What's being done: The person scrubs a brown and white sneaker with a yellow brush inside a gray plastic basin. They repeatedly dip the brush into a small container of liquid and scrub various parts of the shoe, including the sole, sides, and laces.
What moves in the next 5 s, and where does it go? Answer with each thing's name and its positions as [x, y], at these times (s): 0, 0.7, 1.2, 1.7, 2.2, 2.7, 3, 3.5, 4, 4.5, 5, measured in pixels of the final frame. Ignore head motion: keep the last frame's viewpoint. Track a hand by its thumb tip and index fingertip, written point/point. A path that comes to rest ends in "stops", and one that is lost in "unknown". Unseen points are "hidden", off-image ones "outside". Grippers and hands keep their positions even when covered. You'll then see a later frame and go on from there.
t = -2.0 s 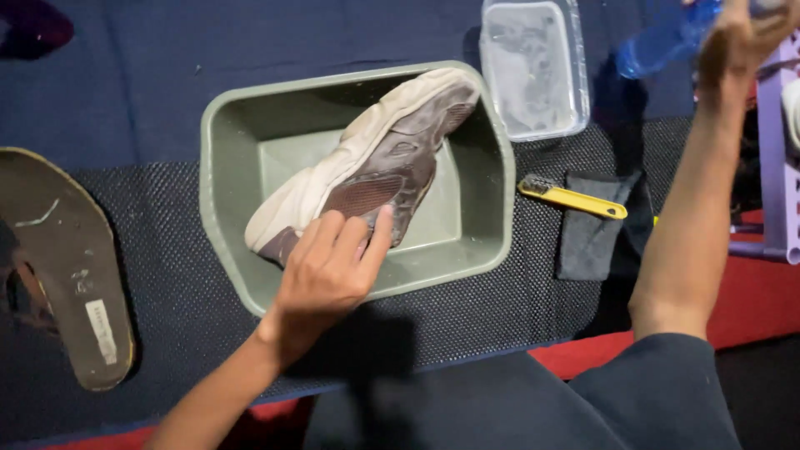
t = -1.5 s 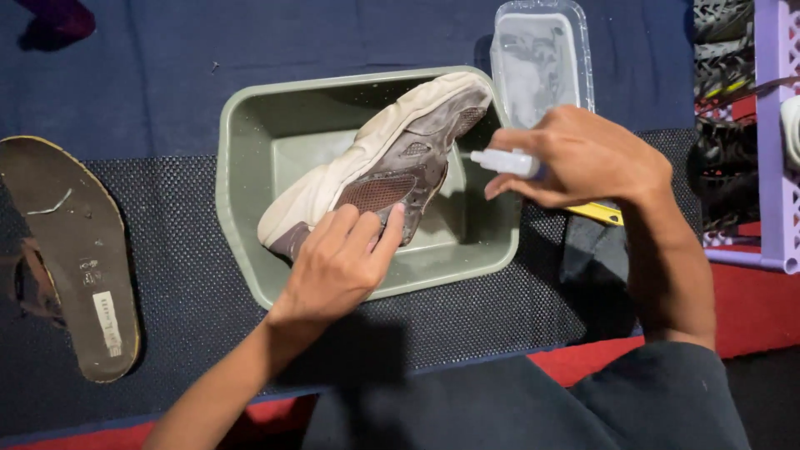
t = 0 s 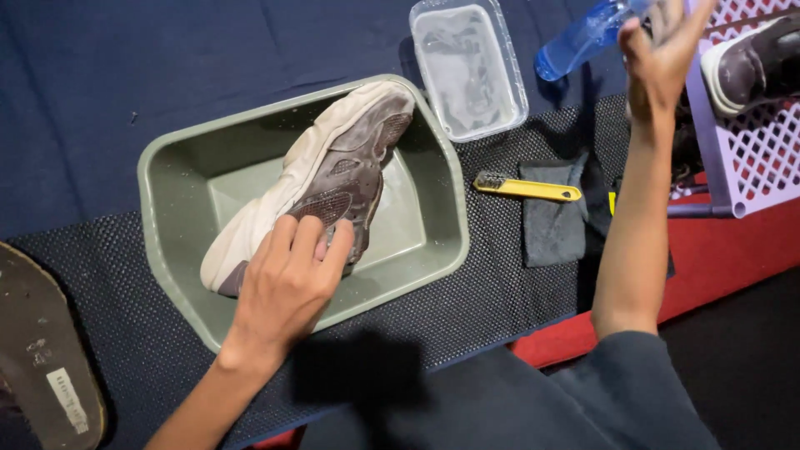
brown and white sneaker: [319, 185] [317, 180] [313, 184] [301, 188] [297, 186] [299, 182] [299, 185] [300, 193] [296, 196] stops
yellow brush: [528, 189] [524, 122] [529, 97] [362, 213] [363, 198] [362, 177] [368, 137] [352, 159] [325, 157] [299, 184] [304, 168]
left hand: [302, 232]/[333, 229] [307, 234]/[332, 229] [305, 252]/[333, 228] [289, 251]/[333, 230] [300, 240]/[323, 235] [311, 239]/[327, 238] [317, 240]/[330, 238] [324, 246]/[343, 240] [320, 252]/[345, 241] stops
right hand: [624, 20]/outside [538, 130]/[529, 114] [534, 103]/[536, 91] [445, 220]/[414, 179] [407, 177]/[386, 169] [412, 158]/[377, 165] [423, 156]/[403, 141] [413, 185]/[388, 154] [388, 159]/[361, 146] [341, 182]/[343, 162] [360, 161]/[351, 170]

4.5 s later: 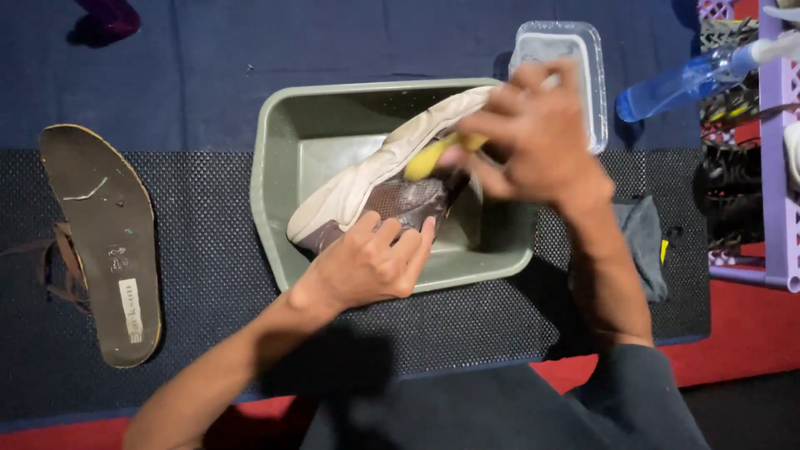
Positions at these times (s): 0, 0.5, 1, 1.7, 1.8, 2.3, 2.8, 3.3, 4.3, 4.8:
brown and white sneaker: [395, 172] [395, 171] [395, 175] [397, 173] [397, 173] [406, 165] [411, 165] [410, 158] [405, 156] [407, 163]
yellow brush: [444, 150] [459, 135] [447, 147] [476, 155] [449, 199] [481, 170] [501, 137] [517, 113] [502, 120] [526, 94]
left hand: [410, 231]/[434, 224] [411, 227]/[434, 220] [412, 232]/[435, 222] [417, 237]/[425, 234] [415, 234]/[423, 233] [421, 231]/[423, 232] [422, 223]/[420, 232] [390, 199]/[406, 185] [393, 212]/[414, 199] [407, 225]/[420, 214]
right hand: [443, 166]/[449, 149] [466, 150]/[457, 156] [435, 163]/[456, 147] [467, 171]/[485, 159] [456, 188]/[479, 183] [475, 185]/[496, 177] [501, 153]/[499, 149] [512, 125]/[522, 112] [505, 123]/[509, 112] [535, 121]/[523, 101]

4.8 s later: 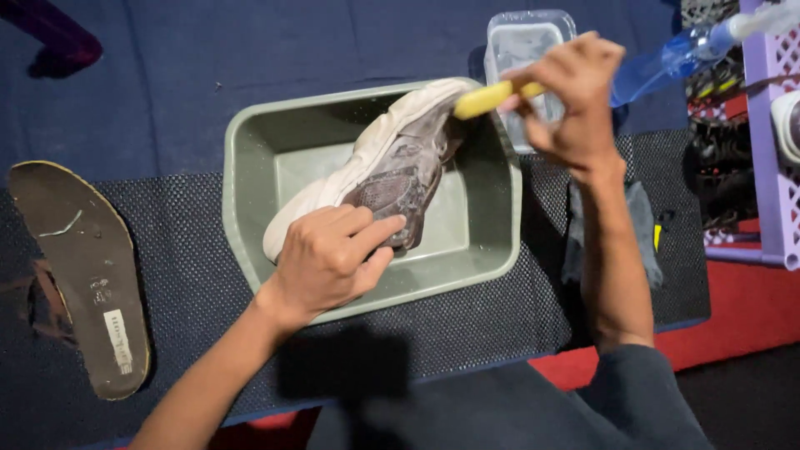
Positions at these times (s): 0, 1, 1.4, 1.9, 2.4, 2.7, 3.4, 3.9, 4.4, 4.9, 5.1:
yellow brush: [500, 94] [454, 113] [450, 123] [479, 130] [502, 105] [467, 137] [471, 153] [491, 132] [517, 106] [502, 111] [509, 103]
left hand: [387, 238]/[399, 226] [393, 244]/[398, 235] [388, 234]/[404, 235] [390, 223]/[395, 229] [351, 208]/[371, 193] [330, 193]/[353, 175] [329, 193]/[352, 172] [330, 195]/[354, 174] [335, 199]/[358, 179] [344, 207]/[367, 189] [349, 209]/[371, 191]
right hand: [511, 121]/[498, 100] [459, 118]/[461, 105] [463, 146]/[464, 134] [486, 147]/[480, 144] [494, 113]/[506, 99] [492, 126]/[497, 112] [487, 138]/[490, 125] [479, 138]/[486, 119] [511, 119]/[514, 103] [496, 121]/[500, 103] [498, 115]/[503, 98]

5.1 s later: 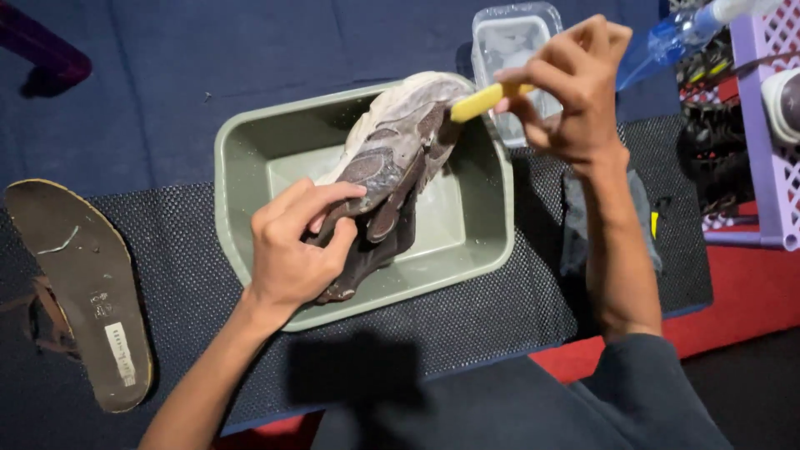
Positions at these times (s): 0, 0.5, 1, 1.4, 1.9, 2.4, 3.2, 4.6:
brown and white sneaker: [378, 181] [375, 179] [370, 179] [370, 178] [370, 179] [373, 194] [374, 193] [355, 202]
yellow brush: [494, 96] [475, 104] [455, 118] [462, 93] [442, 112] [571, 122] [540, 181] [455, 116]
left hand: [338, 211]/[359, 192] [366, 227]/[384, 213] [373, 238]/[389, 224] [375, 236]/[390, 222] [378, 234]/[391, 218] [305, 155]/[305, 151] [409, 128]/[399, 158] [317, 295]/[188, 199]
right hand: [484, 109]/[488, 92] [478, 97]/[489, 79] [469, 100]/[477, 94] [456, 103]/[469, 82] [446, 108]/[458, 94] [577, 125]/[573, 138] [498, 211]/[526, 200] [469, 156]/[464, 124]

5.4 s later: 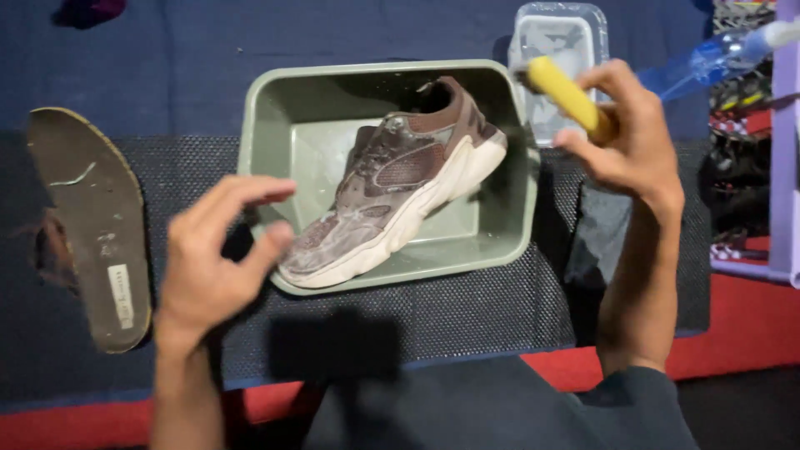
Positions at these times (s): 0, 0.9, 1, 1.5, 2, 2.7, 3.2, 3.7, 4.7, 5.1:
brown and white sneaker: [394, 188] [392, 185] [390, 189] [377, 193] [378, 189] [376, 195] [378, 191] [379, 187] [402, 187] [389, 192]
yellow brush: [571, 100] [606, 108] [585, 112] [376, 184] [361, 195] [370, 210] [404, 192] [435, 169] [619, 120] [428, 201]
left hand: [295, 232]/[295, 191] [372, 148]/[366, 166] [373, 148]/[366, 166] [379, 159]/[376, 176] [380, 157]/[381, 173] [390, 156]/[370, 187] [388, 156]/[370, 180] [386, 151]/[371, 177] [388, 149]/[386, 154] [387, 149]/[389, 158]
right hand: [544, 137]/[570, 96] [620, 123]/[617, 103] [599, 118]/[598, 103] [441, 167]/[450, 177] [425, 178]/[435, 175] [437, 199]/[445, 181] [433, 195]/[421, 181] [470, 190]/[472, 181] [608, 127]/[608, 116] [461, 192]/[464, 185]

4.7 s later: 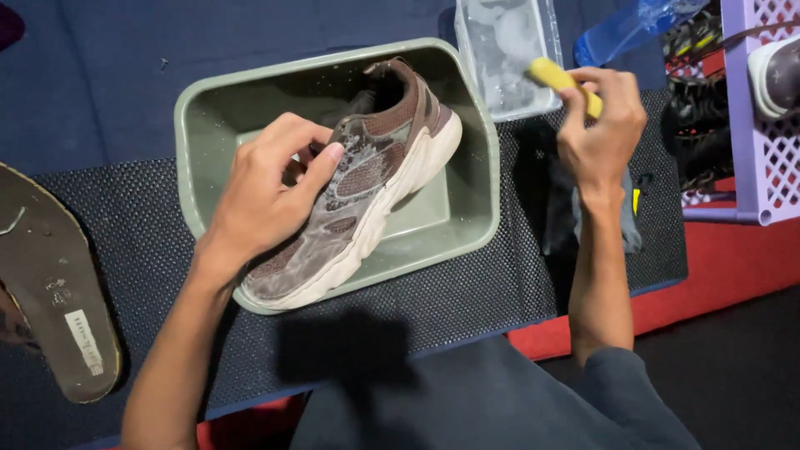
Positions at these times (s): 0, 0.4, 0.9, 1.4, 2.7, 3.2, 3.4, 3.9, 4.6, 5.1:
brown and white sneaker: [352, 188] [345, 192] [341, 196] [344, 186] [370, 185] [368, 192] [368, 187] [353, 189] [345, 192] [361, 189]
yellow brush: [566, 86] [379, 202] [333, 222] [397, 175] [564, 167] [530, 203] stops
blue spray bottle: [638, 22] [638, 22] [638, 22] [638, 22] [638, 22] [638, 22] [601, 62] [473, 199] [512, 154] [655, 35]
left hand: [335, 148]/[335, 152] [332, 148]/[339, 156] [330, 148]/[333, 158] [329, 144]/[332, 152] [333, 144]/[330, 156] [332, 148]/[332, 158] [337, 146]/[333, 158] [329, 146]/[337, 156] [316, 138]/[340, 138] [339, 152]/[332, 156]
right hand: [566, 90]/[564, 79] [422, 181]/[423, 173] [379, 182]/[381, 187] [441, 223]/[431, 183] [556, 182]/[558, 159] [678, 24]/[729, 24] unknown

